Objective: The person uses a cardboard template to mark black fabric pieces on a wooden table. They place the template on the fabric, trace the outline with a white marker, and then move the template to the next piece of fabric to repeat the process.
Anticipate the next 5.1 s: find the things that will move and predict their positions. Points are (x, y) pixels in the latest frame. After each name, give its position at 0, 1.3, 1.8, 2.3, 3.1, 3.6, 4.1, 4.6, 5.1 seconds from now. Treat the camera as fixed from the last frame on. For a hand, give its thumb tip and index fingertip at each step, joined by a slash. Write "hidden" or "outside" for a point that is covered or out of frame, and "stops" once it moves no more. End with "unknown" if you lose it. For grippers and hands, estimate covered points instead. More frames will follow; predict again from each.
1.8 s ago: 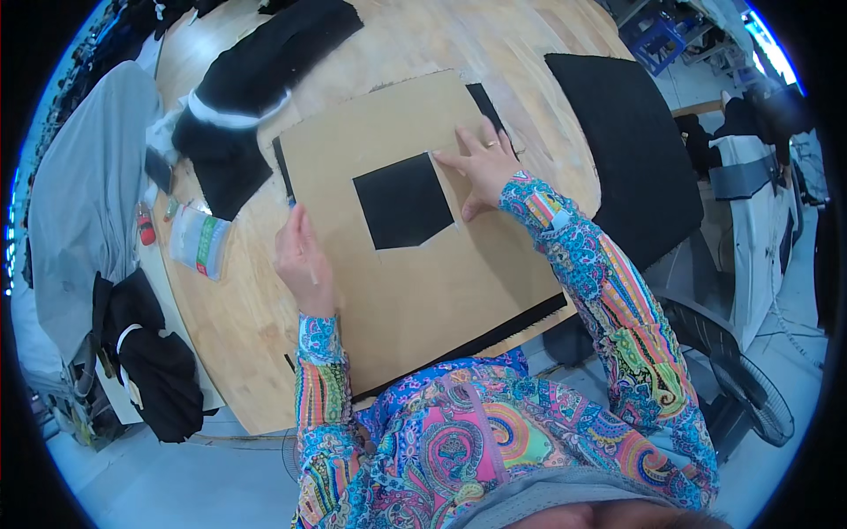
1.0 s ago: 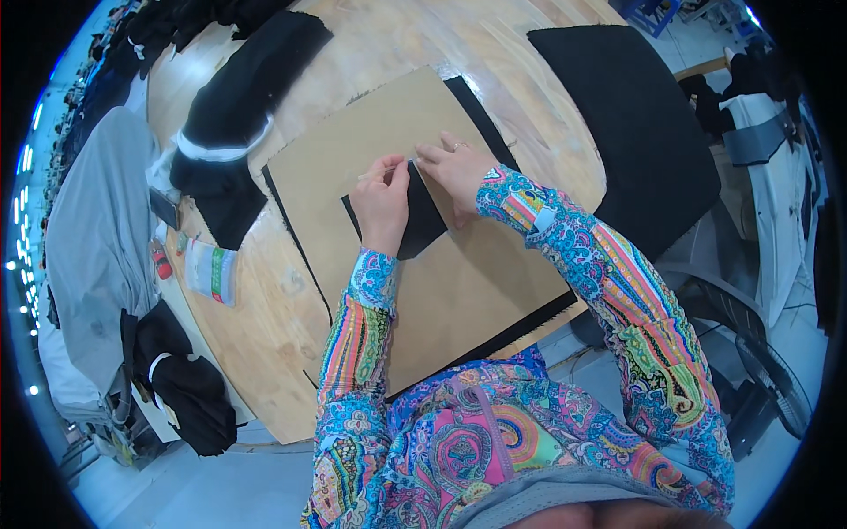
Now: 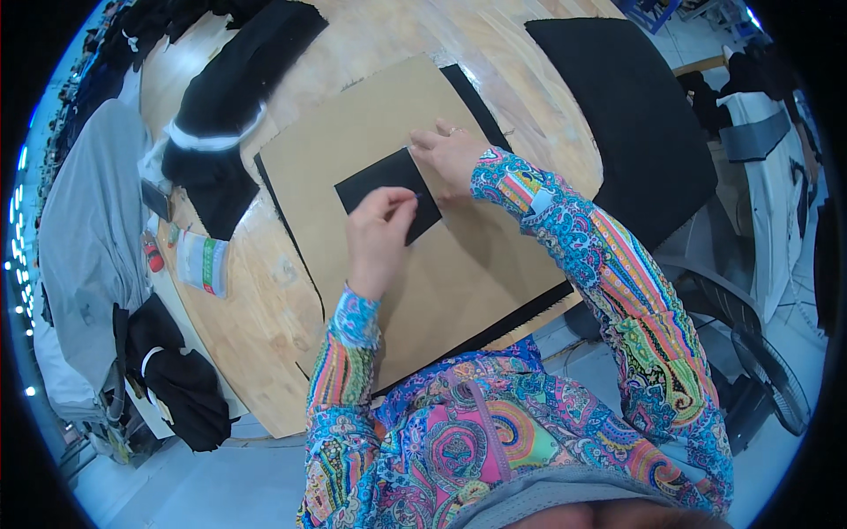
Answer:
brown cardboard template with pocket cutout: (416, 255) (416, 255) (416, 255) (416, 255) (416, 251) (360, 257) (256, 319) stops
thin white marker pen: (408, 198) (379, 151) (340, 227) (309, 305) (336, 286) (370, 301) (406, 317) (443, 332) (379, 339)
black fabric piece: (386, 177) (386, 177) (386, 177) (386, 177) (386, 177) (386, 177) (386, 177) (400, 231) (412, 225)
left hand: (411, 204)/(411, 197) (395, 150)/(391, 148) (430, 220)/(431, 212) (321, 276)/(311, 266) (351, 270)/(321, 261) (259, 316)/(253, 320) (360, 325)/(354, 313) (453, 334)/(453, 330) (394, 351)/(394, 346)
right hand: (444, 205)/(416, 148) (450, 206)/(418, 149) (448, 205)/(415, 149) (448, 198)/(426, 138) (524, 182)/(497, 140) (538, 165)/(527, 134) (545, 255)/(557, 225) (524, 262)/(535, 245) (501, 246)/(489, 246)

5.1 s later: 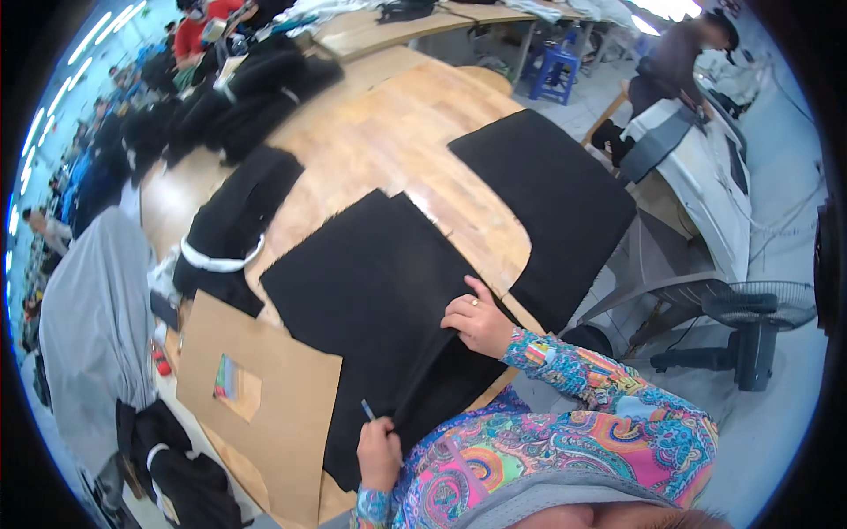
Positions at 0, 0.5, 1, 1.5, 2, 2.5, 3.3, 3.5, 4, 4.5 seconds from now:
thin white marker pen: (375, 423) (361, 417) (345, 410) (371, 425) (345, 386) (419, 97) (556, 297) (568, 304) (355, 448) (328, 472)
black fabric piece: (386, 324) (388, 322) (402, 315) (397, 316) (544, 308) (521, 61) (562, 197) (556, 192) (554, 202) (554, 202)
left hand: (390, 433)/(389, 427) (365, 424)/(354, 422) (371, 420)/(361, 425) (397, 437)/(386, 430) (389, 410)/(363, 416) (451, 78)/(441, 84) (555, 305)/(557, 305) (562, 324)/(566, 322) (358, 433)/(351, 435) (335, 456)/(329, 463)
right hand: (459, 327)/(448, 327) (460, 270)/(454, 267) (451, 383)/(433, 393) (440, 300)/(436, 279) (630, 196)/(647, 139) (602, 0)/outside (617, 210)/(625, 196) (616, 215)/(625, 204) (469, 330)/(458, 314) (399, 366)/(394, 322)

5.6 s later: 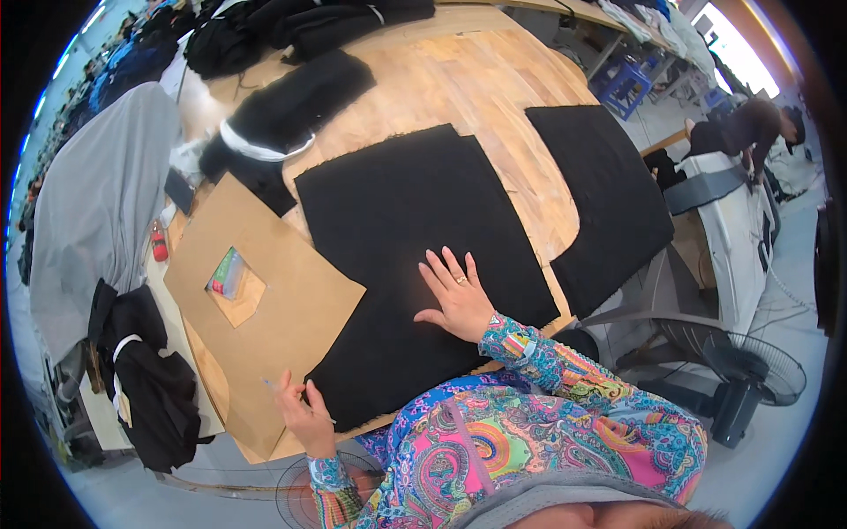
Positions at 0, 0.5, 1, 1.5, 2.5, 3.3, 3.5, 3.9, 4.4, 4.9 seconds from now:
brown cardboard template with pocket cutout: (251, 328) (251, 328) (251, 328) (251, 328) (273, 308) (221, 326) (302, 303) (418, 302) (430, 289) (421, 294)
thin white marker pen: (294, 399) (282, 370) (232, 297) (193, 299) (187, 312) hidden hidden hidden (290, 238) (429, 159)
left hand: (312, 385)/(305, 388) (300, 367)/(293, 363) (248, 288)/(236, 294) (207, 282)/(190, 294) (185, 293)/(182, 304) (40, 335)/(39, 345) (68, 292)/(62, 293) (270, 242)/(259, 240) (304, 231)/(296, 225) (433, 159)/(434, 147)

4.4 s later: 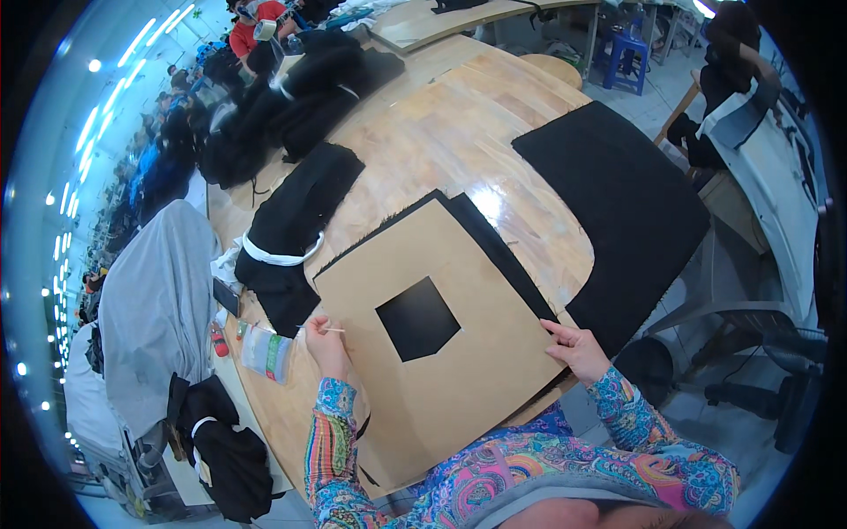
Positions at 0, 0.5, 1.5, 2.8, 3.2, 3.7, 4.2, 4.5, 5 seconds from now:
thin white marker pen: (323, 329) (431, 227) (426, 227) (420, 226) stops
left hand: (334, 320)/(325, 317) (435, 225)/(432, 214) (430, 220)/(429, 209) stops
right hand: (548, 352)/(541, 324) (547, 356)/(540, 327) (539, 367)/(538, 354) (547, 369)/(561, 355) (548, 368)/(561, 353) stops

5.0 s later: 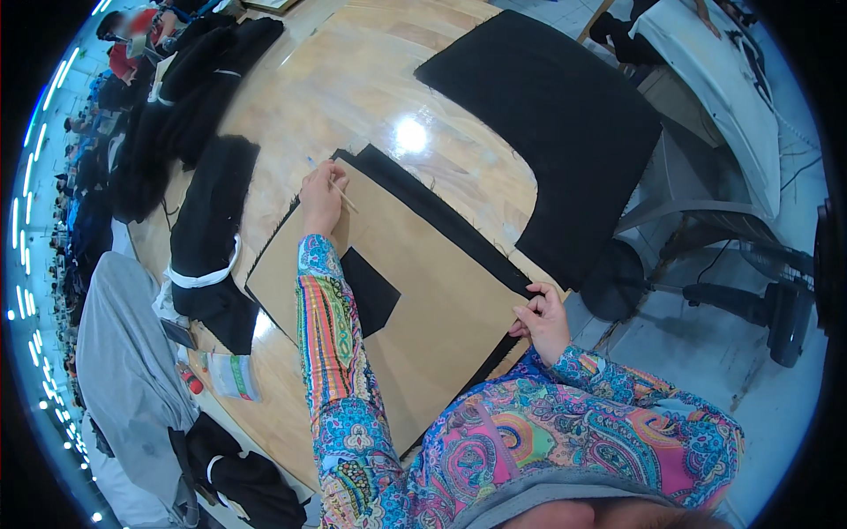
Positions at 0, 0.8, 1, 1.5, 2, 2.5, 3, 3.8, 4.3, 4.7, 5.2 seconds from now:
thin white marker pen: (335, 186) (342, 180) (346, 191) (325, 258) (338, 251) (312, 273) (298, 307) (297, 303) (295, 306) (298, 302) (322, 331)
left hand: (344, 179)/(339, 173) (353, 176)/(344, 170) (344, 174)/(337, 169) (337, 249)/(342, 243) (347, 247)/(347, 243) (327, 265)/(328, 261) (310, 296)/(310, 294) (308, 295)/(308, 293) (306, 297)/(307, 296) (309, 296)/(309, 294) (335, 321)/(334, 318)
right hand: (518, 308)/(527, 289) (410, 249)/(390, 232) (403, 244)/(378, 226) (420, 254)/(368, 230) (395, 248)/(368, 233) (406, 247)/(365, 230) (435, 261)/(367, 230) (404, 244)/(369, 230) (401, 243)/(369, 230) (434, 262)/(368, 228) (434, 259)/(367, 229)

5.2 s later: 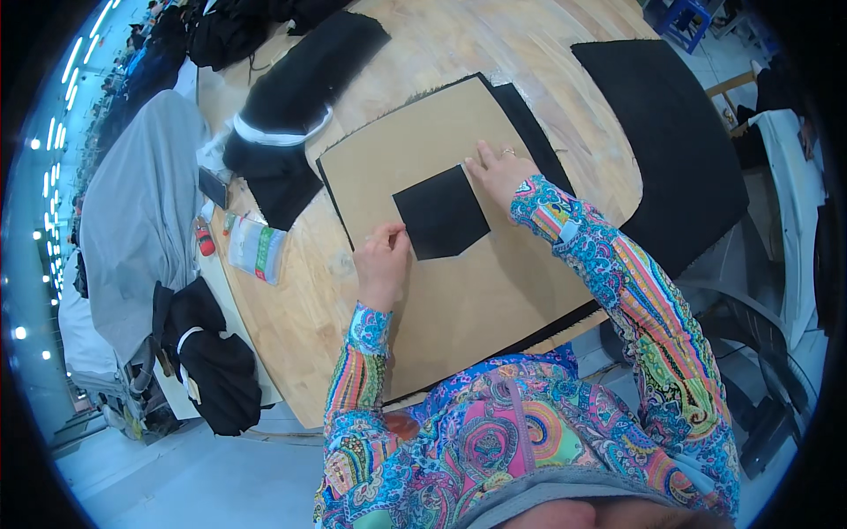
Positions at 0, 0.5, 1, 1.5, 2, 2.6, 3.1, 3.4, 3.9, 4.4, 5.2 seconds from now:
thin white marker pen: (383, 235) (398, 260) (397, 261) (377, 213) (415, 245) (431, 262) (408, 261) (396, 263) (397, 265) (447, 254) (462, 243)
left hand: (402, 231)/(400, 228) (410, 258)/(409, 254) (411, 260)/(411, 256) (394, 211)/(392, 207) (424, 238)/(424, 234) (446, 258)/(445, 254) (419, 260)/(419, 257) (409, 262)/(408, 259) (412, 262)/(412, 259) (458, 251)/(456, 246) (475, 242)/(473, 236)
right hand: (522, 216)/(472, 158) (515, 208)/(471, 157) (521, 217)/(470, 157) (508, 198)/(472, 159) (522, 216)/(472, 157) (521, 217)/(471, 157) (521, 217)/(471, 157) (521, 218)/(471, 157) (522, 216)/(472, 157) (514, 231)/(471, 159) (506, 236)/(468, 158)

